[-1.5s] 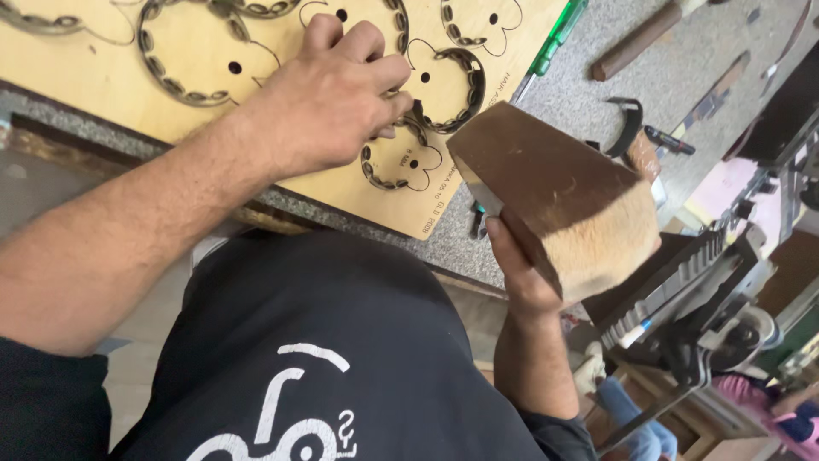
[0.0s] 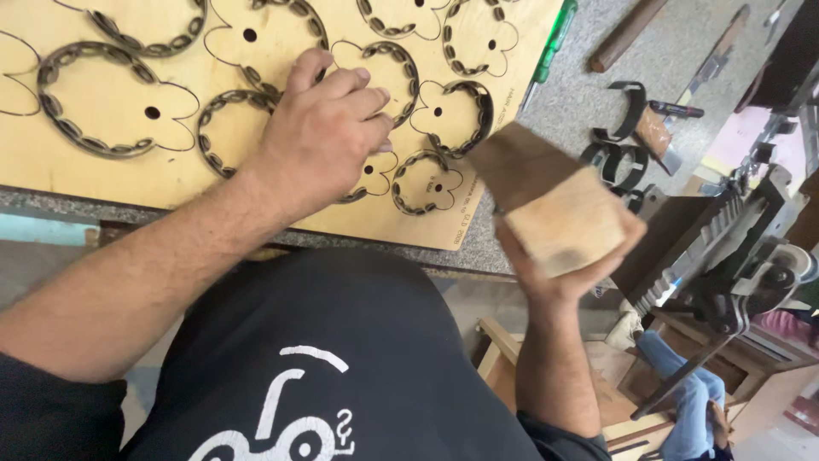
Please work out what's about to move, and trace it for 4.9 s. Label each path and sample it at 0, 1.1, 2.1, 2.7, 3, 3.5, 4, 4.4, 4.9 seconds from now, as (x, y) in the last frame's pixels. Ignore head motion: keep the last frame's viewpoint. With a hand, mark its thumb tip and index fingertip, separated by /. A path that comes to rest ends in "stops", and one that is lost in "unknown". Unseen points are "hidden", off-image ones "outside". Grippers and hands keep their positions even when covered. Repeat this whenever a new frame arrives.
large wooden block: (548, 199) (688, 180) (657, 120) (520, 167) (568, 211) (708, 189) (622, 177) (688, 167) (571, 107)
left hand: (381, 145)/(378, 125) (381, 140)/(383, 117) (371, 131)/(370, 112) (372, 132)/(372, 101) (368, 126)/(369, 104) (364, 124)/(367, 99) (367, 127)/(369, 100) stops
right hand: (514, 211)/(626, 189) (599, 196)/(704, 193) (566, 160)/(643, 121) (481, 202)/(587, 145) (486, 235)/(632, 218) (573, 204)/(688, 187) (562, 197)/(680, 158) (569, 179)/(727, 146) (541, 150)/(641, 125)

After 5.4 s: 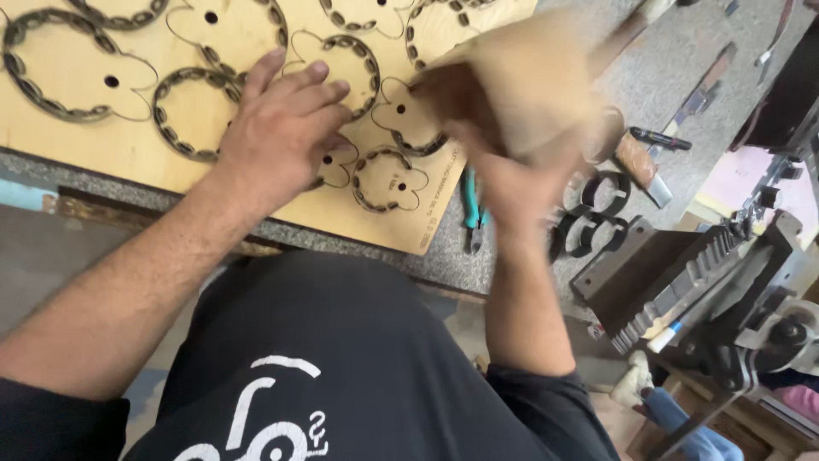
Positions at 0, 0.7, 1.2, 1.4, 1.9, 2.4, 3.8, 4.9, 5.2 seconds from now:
large wooden block: (509, 87) (506, 78) (531, 80) (475, 94) (623, 115) (518, 111) (518, 179) (687, 155) (523, 97)
left hand: (338, 141)/(345, 120) (338, 144)/(346, 119) (337, 139)/(344, 119) (334, 139)/(345, 120) (340, 138)/(341, 118) (337, 133)/(329, 106) (331, 135)/(328, 113) stops
right hand: (479, 127)/(564, 92) (462, 139)/(569, 85) (470, 138)/(588, 79) (443, 135)/(530, 81) (549, 167)/(719, 129) (494, 135)/(601, 94) (442, 222)/(494, 142) (622, 197)/(752, 173) (490, 153)/(584, 91)

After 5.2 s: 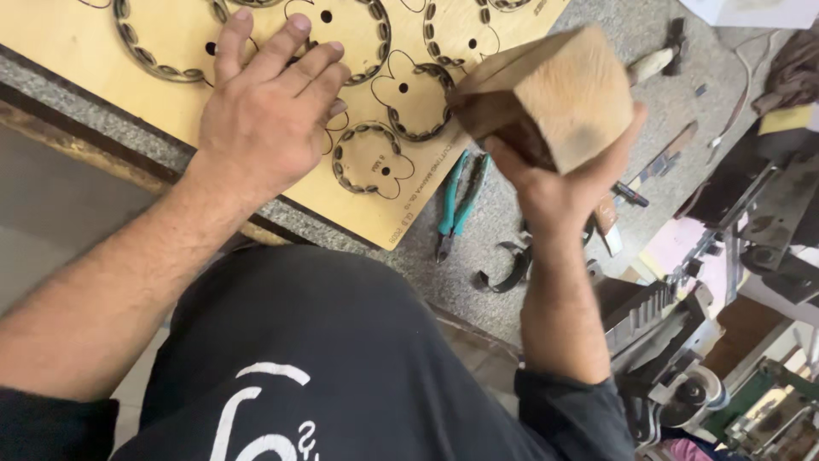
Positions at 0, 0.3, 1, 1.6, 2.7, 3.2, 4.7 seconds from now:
large wooden block: (544, 100) (587, 102) (607, 78) (702, 124) (445, 144) (446, 128) (617, 36)
right hand: (500, 151)/(604, 105) (534, 118)/(675, 96) (503, 115)/(653, 89) (596, 152)/(668, 127) (422, 182)/(498, 122) (409, 154)/(488, 101) unknown

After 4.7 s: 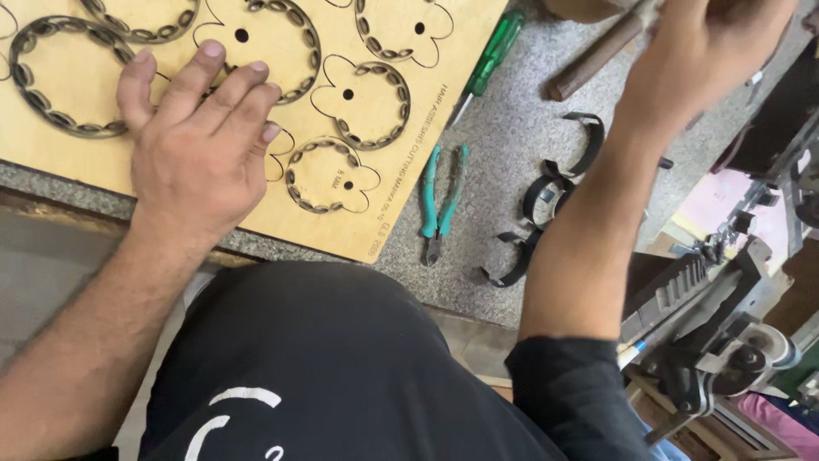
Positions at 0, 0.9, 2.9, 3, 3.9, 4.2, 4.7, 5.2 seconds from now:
green-handled screwdriver: (486, 67) (486, 67) (471, 46) (487, 76) (474, 144) (460, 157) (465, 160) (459, 108)
hammer with white-taped wooden handle: (617, 38) (617, 38) hidden hidden (500, 261) (516, 247) (558, 347) (527, 272)
left hand: (261, 121)/(264, 99) (268, 133)/(275, 102) (484, 60)/(509, 31) (489, 82)/(511, 66) (478, 129)/(505, 137) (468, 140)/(488, 150) (468, 146)/(485, 157) (479, 109)/(480, 118)

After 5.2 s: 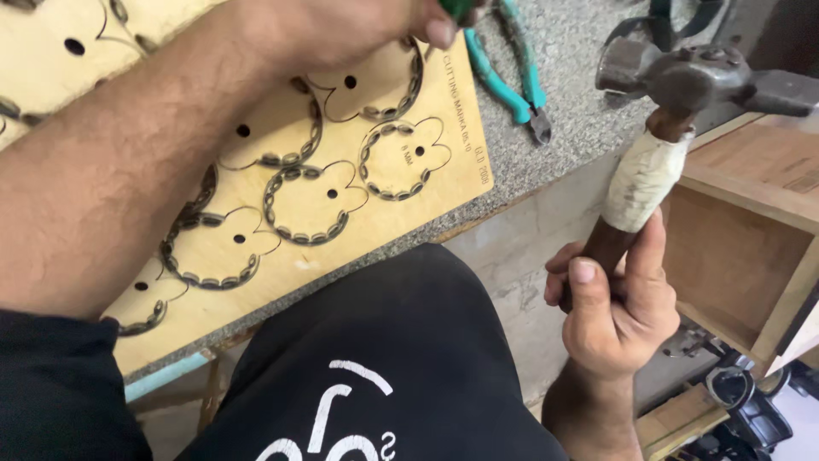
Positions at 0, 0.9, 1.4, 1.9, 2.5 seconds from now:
green-handled screwdriver: (457, 9) (500, 80) (500, 93) (483, 8) (491, 17)
hammer with white-taped wooden handle: (642, 182) (655, 210) (585, 207) (638, 200) (619, 188)
left hand: (461, 26)/(474, 29) (478, 81)/(505, 79) (469, 93)/(499, 94) (471, 6)/(466, 29) (471, 47)/(459, 47)
right hand: (586, 261)/(642, 209) (582, 272)/(647, 223) (555, 272)/(607, 231) (573, 272)/(636, 231) (560, 260)/(618, 208)

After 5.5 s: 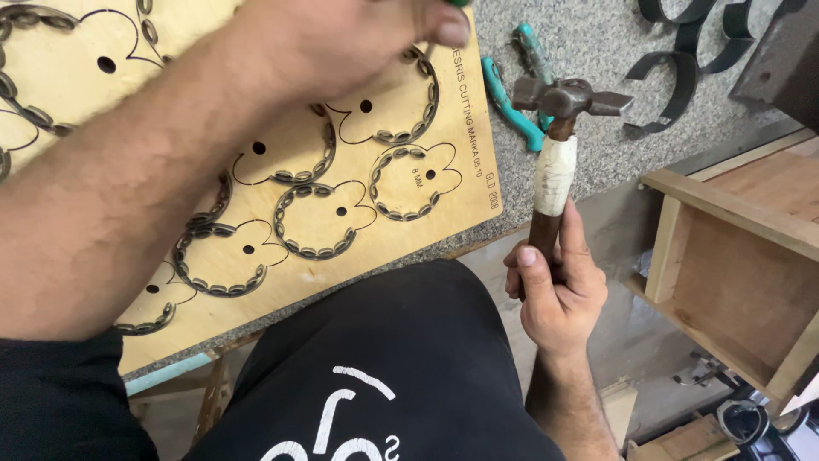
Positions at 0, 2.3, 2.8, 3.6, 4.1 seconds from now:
green-handled screwdriver: (458, 3) hidden (485, 25) (483, 27) (492, 25)
hammer with white-taped wooden handle: (554, 177) (569, 168) (562, 169) (598, 162) (633, 153)
right hand: (530, 248)/(565, 197) (542, 245)/(580, 193) (536, 244)/(573, 191) (558, 242)/(606, 184) (581, 241)/(640, 193)

